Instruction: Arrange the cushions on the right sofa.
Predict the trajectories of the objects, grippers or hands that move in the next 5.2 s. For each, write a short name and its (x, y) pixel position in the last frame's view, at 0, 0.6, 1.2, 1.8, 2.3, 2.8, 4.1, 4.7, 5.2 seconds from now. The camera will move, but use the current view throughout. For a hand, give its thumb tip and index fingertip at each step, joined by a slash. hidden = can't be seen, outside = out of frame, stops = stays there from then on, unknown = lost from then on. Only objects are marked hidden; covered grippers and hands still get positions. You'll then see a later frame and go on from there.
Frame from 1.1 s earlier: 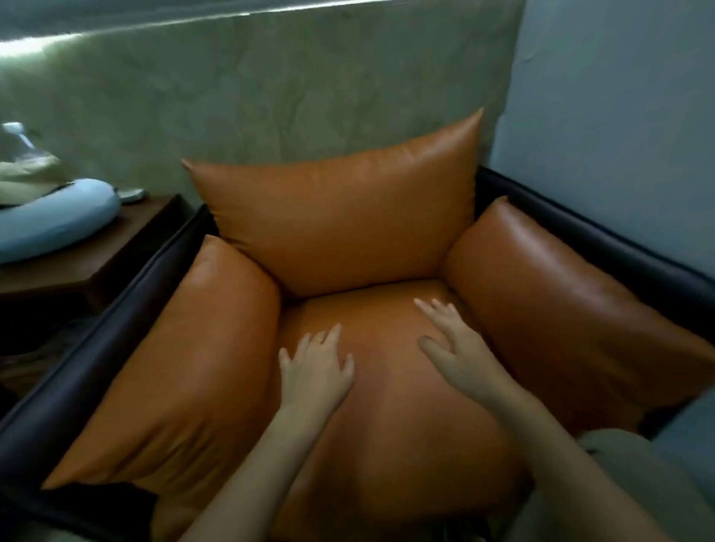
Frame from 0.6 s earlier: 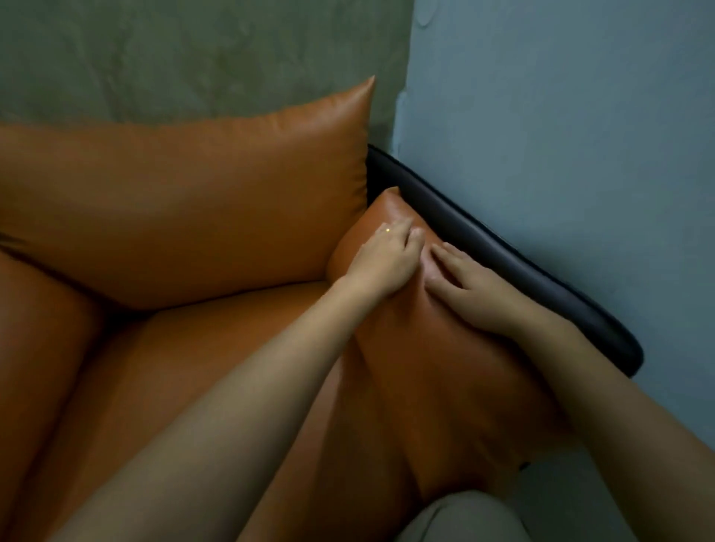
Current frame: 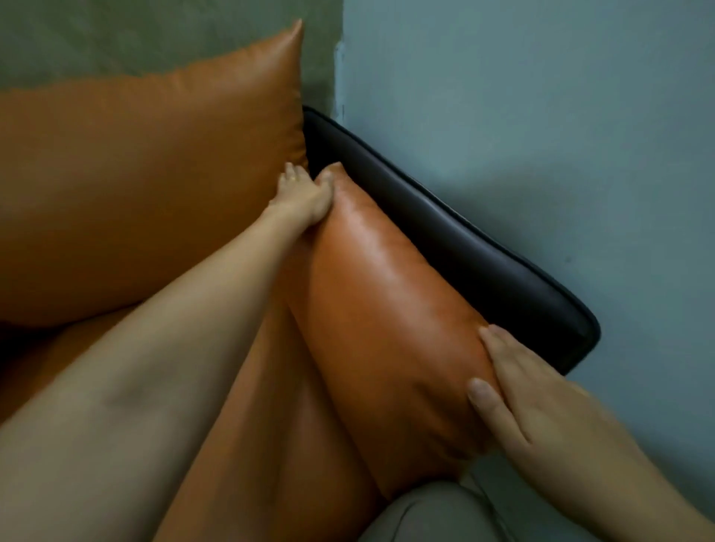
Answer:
small orange leather cushion: (391, 330) (382, 326) (379, 310) (379, 290) (389, 296) stops
left hand: (332, 173)/(303, 165) (359, 273)/(339, 233) (427, 442)/(339, 387) (371, 418)/(318, 365) outside outside outside outside outside
right hand: (478, 372)/(472, 315) (476, 403)/(486, 349) (442, 388)/(468, 324) (418, 346)/(440, 295) outside/(194, 477) outside outside outside/(198, 492) outside/(286, 490)

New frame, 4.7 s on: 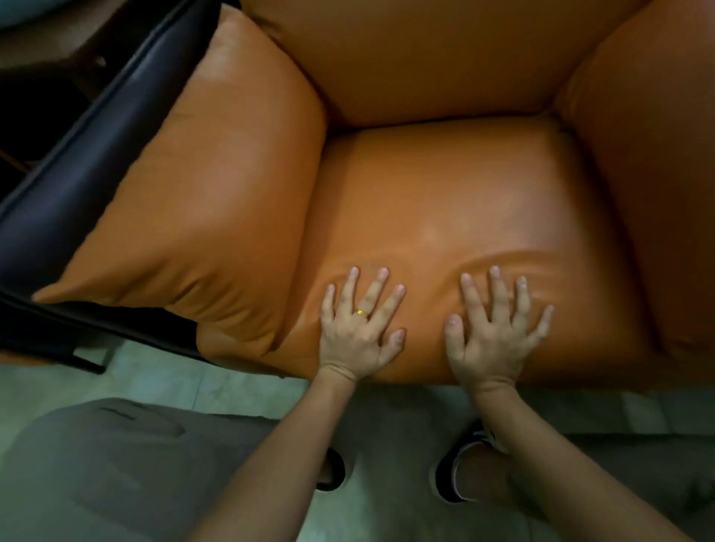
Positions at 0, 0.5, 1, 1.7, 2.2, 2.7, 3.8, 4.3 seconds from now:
left hand: (400, 326)/(397, 286) (411, 328)/(407, 283) (515, 355)/(506, 283) (529, 350)/(514, 278) (555, 346)/(550, 287) (517, 337)/(515, 287) (371, 296)/(359, 259) (377, 276)/(365, 240)
right hand: (454, 312)/(470, 276) (519, 331)/(590, 289) (643, 315)/outside outside unknown

